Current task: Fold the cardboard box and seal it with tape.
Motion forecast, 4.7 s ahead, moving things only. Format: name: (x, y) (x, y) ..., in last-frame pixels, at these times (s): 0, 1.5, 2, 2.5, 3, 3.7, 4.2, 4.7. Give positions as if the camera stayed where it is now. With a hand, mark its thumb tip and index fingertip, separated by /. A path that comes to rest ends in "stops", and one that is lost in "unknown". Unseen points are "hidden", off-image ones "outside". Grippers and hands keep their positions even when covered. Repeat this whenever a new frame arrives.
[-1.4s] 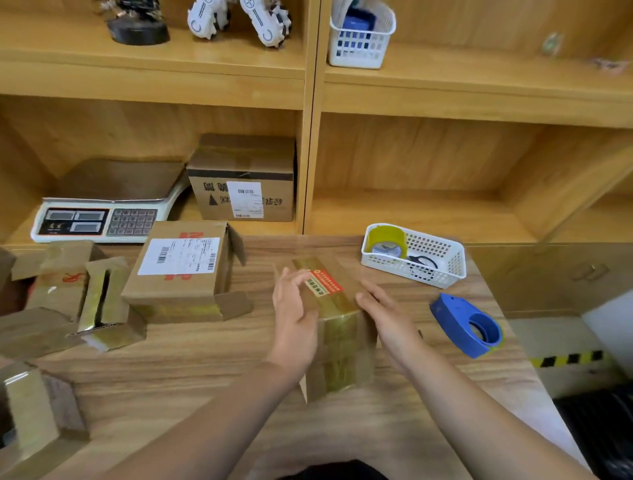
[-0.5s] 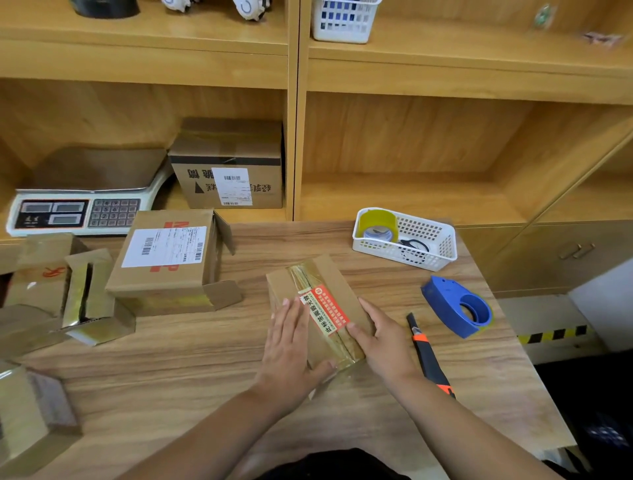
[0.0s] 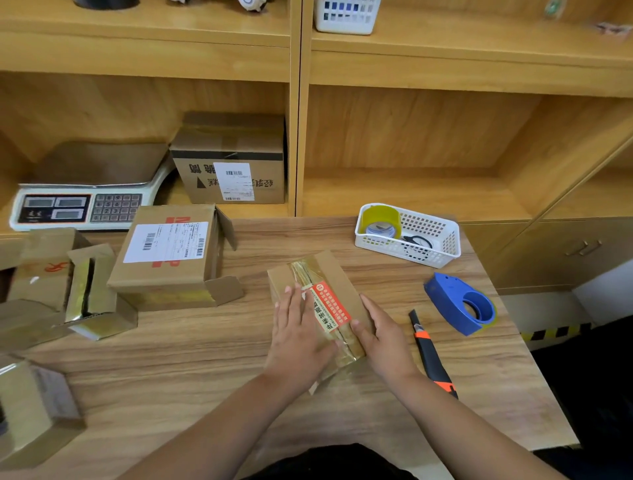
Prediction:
taped cardboard box with red sticker: (320, 312) (319, 318) (315, 320) (314, 319) (325, 320) (312, 338) (309, 332) (301, 327)
left hand: (341, 334)/(304, 282) (303, 295)/(296, 261) (297, 294)/(290, 262) (298, 299)/(289, 267) (312, 327)/(307, 305) (322, 331)/(303, 280) (314, 309)/(297, 277) (285, 327)/(273, 267)
right hand: (351, 319)/(357, 291) (307, 296)/(309, 256) (311, 326)/(334, 270) (307, 329)/(341, 285) (338, 335)/(335, 268) (325, 327)/(341, 292) (313, 319)/(337, 291) (307, 318)/(330, 283)

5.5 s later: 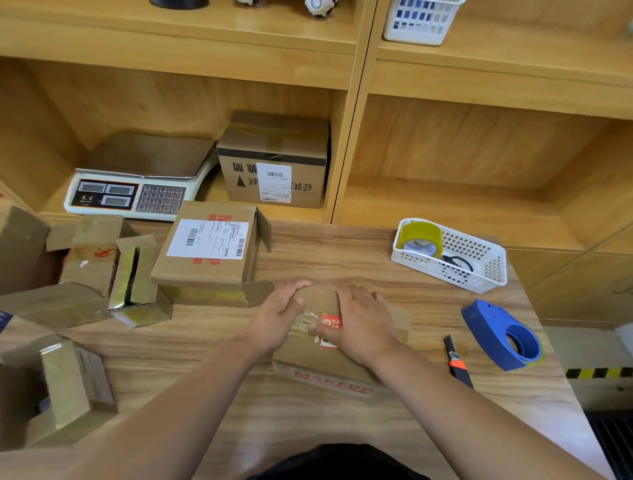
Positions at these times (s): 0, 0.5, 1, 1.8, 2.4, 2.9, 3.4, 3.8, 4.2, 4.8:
taped cardboard box with red sticker: (334, 338) (336, 341) (337, 340) (336, 339) (350, 345) (351, 345) (350, 341) (336, 315) stops
left hand: (301, 299)/(315, 285) (298, 298)/(306, 276) (289, 295)/(301, 282) (311, 314)/(299, 277) (310, 313)/(298, 279) (315, 318)/(294, 310) (307, 316)/(298, 327) (332, 290)/(325, 260) (346, 347)/(347, 314) (335, 329)/(309, 270)
right hand: (310, 323)/(336, 298) (321, 306)/(335, 294) (296, 304)/(326, 287) (321, 308)/(338, 284) (401, 353)/(402, 304) (401, 337)/(399, 307) (396, 339)/(399, 314) (380, 354)/(400, 352) (389, 339)/(379, 334) (335, 329)/(378, 274)

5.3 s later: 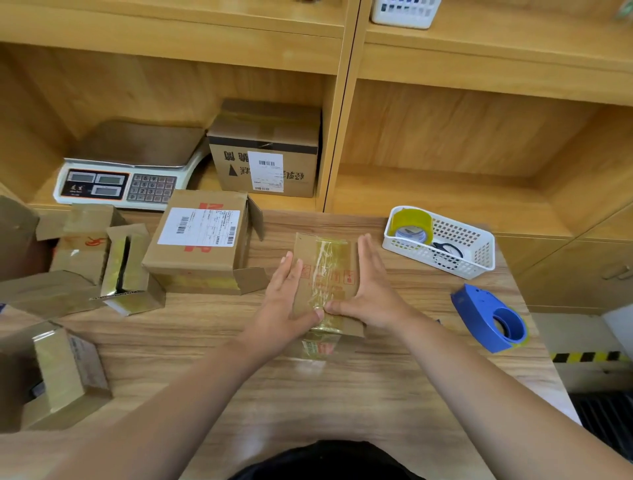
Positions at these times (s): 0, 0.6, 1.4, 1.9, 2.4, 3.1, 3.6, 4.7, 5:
taped cardboard box with red sticker: (324, 294) (323, 291) (320, 293) (319, 311) (319, 318) (319, 321) stops
left hand: (324, 311)/(299, 257) (328, 309)/(313, 226) (334, 264)/(328, 236) (324, 272)/(314, 259) (312, 255)/(313, 263) (305, 250)/(315, 252) (314, 254)/(318, 254) stops
right hand: (320, 306)/(361, 234) (320, 294)/(342, 231) (328, 256)/(338, 240) (310, 301)/(326, 256) (315, 276)/(329, 265) (318, 259)/(332, 266) (337, 261)/(341, 269) (297, 315)/(331, 251) (317, 333)/(330, 253)

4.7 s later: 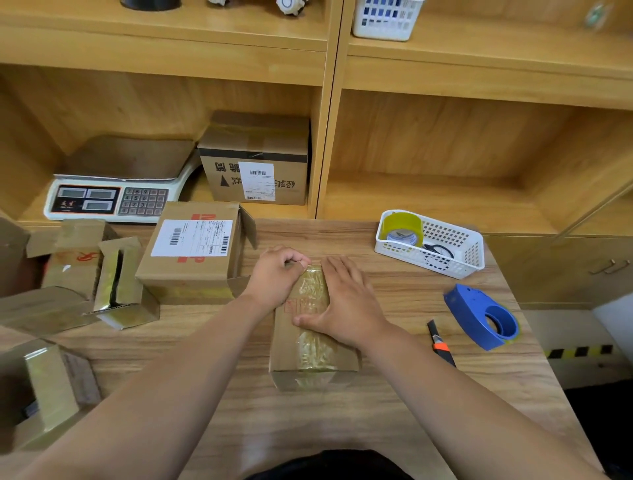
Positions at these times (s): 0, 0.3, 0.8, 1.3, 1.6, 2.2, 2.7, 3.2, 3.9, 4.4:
taped cardboard box with red sticker: (313, 329) (313, 329) (315, 329) (317, 329) (319, 316) (321, 306) (319, 298) (322, 307) (309, 306) (309, 319)
left hand: (305, 262)/(312, 265) (304, 259)/(312, 263) (298, 256)/(307, 262) (290, 259)/(284, 275) (290, 246)/(299, 258) (316, 331)/(287, 290) (306, 323)/(287, 284) (304, 313)/(297, 287) (259, 288)/(248, 280) (262, 306)/(256, 319)
right hand: (292, 319)/(323, 255) (312, 336)/(322, 257) (325, 272)/(315, 261) (349, 273)/(344, 271) (363, 263)/(351, 256) (316, 334)/(353, 286) (321, 304)/(361, 255) (321, 292)/(347, 241) (338, 267)/(347, 271) (348, 286)/(353, 297)

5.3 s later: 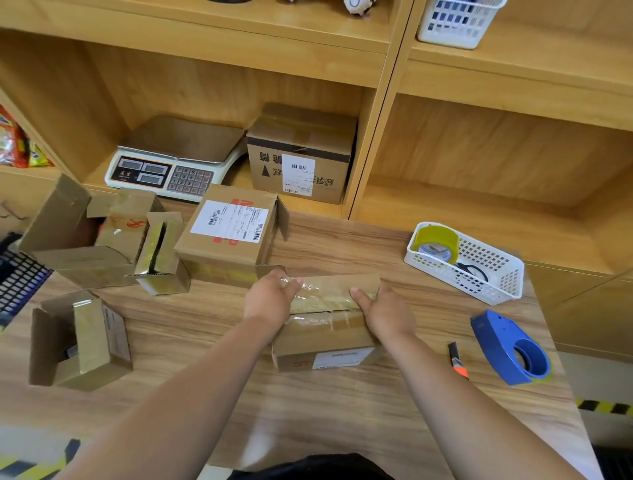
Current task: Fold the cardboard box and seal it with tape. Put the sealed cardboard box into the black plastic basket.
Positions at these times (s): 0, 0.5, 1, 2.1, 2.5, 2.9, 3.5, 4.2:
taped cardboard box with red sticker: (326, 322) (323, 323) (327, 320) (191, 467) outside outside outside outside
left hand: (297, 276)/(284, 282) (279, 267)/(281, 289) (274, 270)/(283, 276) outside outside outside outside outside
right hand: (352, 284)/(378, 281) (306, 275)/(333, 273) (377, 292)/(384, 308) (251, 405)/(248, 424) outside outside outside outside

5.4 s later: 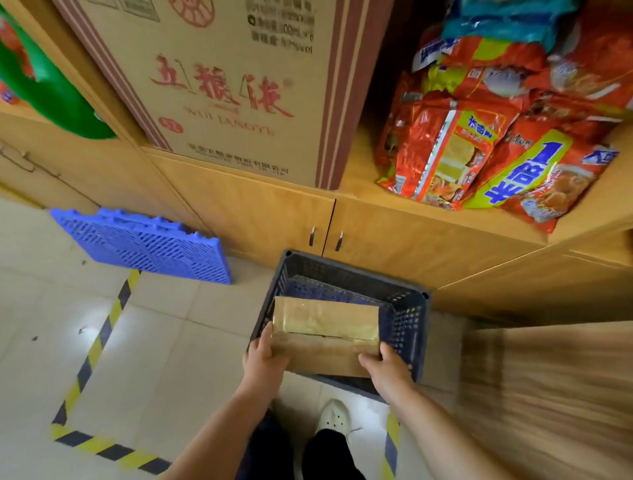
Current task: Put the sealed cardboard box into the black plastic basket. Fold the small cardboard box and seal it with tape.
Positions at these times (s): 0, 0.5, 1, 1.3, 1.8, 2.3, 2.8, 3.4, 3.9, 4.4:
taped cardboard box with red sticker: (325, 336) (319, 306) (316, 298) (315, 296) stops
left hand: (281, 352)/(268, 322) (293, 307)/(292, 292) (294, 303)/(287, 282) (297, 305)/(294, 287) (298, 301)/(304, 298) (399, 319)/(410, 312) outside outside outside outside
right hand: (361, 349)/(380, 338) (339, 324)/(344, 316) (338, 315)/(339, 303) (334, 317)/(345, 301) (350, 322)/(349, 315) (468, 376)/(457, 355) outside unknown

